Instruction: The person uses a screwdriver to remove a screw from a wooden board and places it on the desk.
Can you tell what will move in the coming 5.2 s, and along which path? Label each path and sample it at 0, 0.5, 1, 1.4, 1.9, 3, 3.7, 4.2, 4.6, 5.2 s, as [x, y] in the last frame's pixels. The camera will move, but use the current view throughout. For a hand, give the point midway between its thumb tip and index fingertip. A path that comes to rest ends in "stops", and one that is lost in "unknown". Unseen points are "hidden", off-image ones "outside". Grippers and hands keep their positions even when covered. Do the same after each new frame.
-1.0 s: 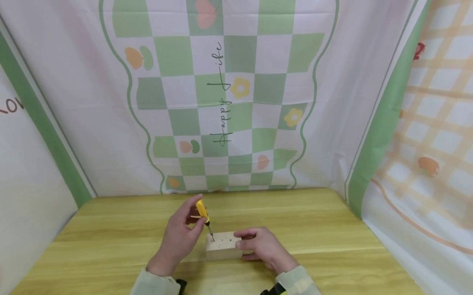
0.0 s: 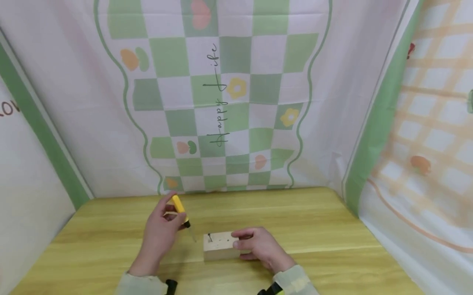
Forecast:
yellow-handled screwdriver: [184, 216] [158, 242] [155, 255] stops
left hand: [193, 202] [170, 228] [167, 240] [169, 244] [166, 239] [219, 240] stops
right hand: [242, 239] [242, 239] [241, 239] [241, 240] [242, 240] [241, 239] [251, 226] [240, 217] [224, 229] [218, 234]

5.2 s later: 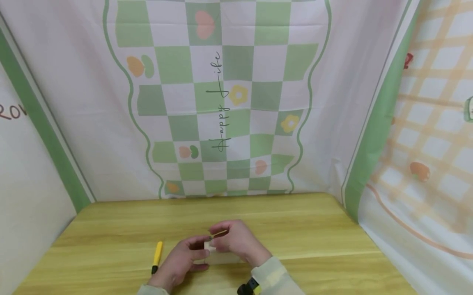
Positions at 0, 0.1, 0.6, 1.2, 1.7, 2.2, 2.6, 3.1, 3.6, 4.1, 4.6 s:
small dark screw: [211, 241] [211, 241] [210, 241] hidden hidden [214, 238] [233, 228] [281, 225] [290, 248] [288, 250] [287, 252]
right hand: [219, 237] [218, 237] [216, 240] [217, 242] [218, 239] [222, 230] [241, 219] [288, 217] [297, 241] [295, 244] [295, 245]

